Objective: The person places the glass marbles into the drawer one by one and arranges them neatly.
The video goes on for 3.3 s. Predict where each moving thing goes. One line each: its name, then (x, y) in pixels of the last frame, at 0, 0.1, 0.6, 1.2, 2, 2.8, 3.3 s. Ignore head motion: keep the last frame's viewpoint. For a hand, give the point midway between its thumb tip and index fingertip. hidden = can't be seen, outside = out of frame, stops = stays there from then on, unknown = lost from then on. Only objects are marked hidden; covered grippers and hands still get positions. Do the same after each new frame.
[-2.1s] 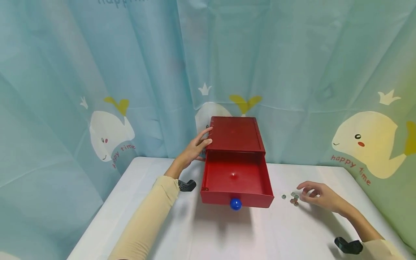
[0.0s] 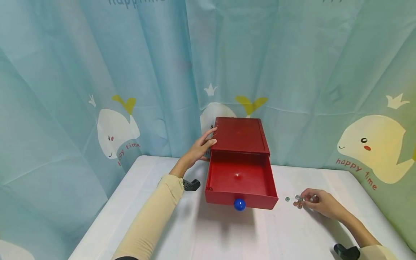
blue-green glass marble: (300, 199) (301, 199) (301, 198) (304, 172) (293, 141) (279, 134) (270, 133)
right hand: (303, 203) (303, 204) (304, 201) (306, 176) (295, 145) (283, 139) (272, 137)

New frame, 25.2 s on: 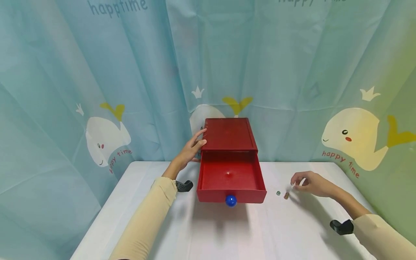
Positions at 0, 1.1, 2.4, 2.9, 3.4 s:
clear pale glass marble: (292, 186) (294, 152) (284, 129) (261, 130) hidden
right hand: (294, 188) (296, 156) (286, 133) (262, 134) unknown

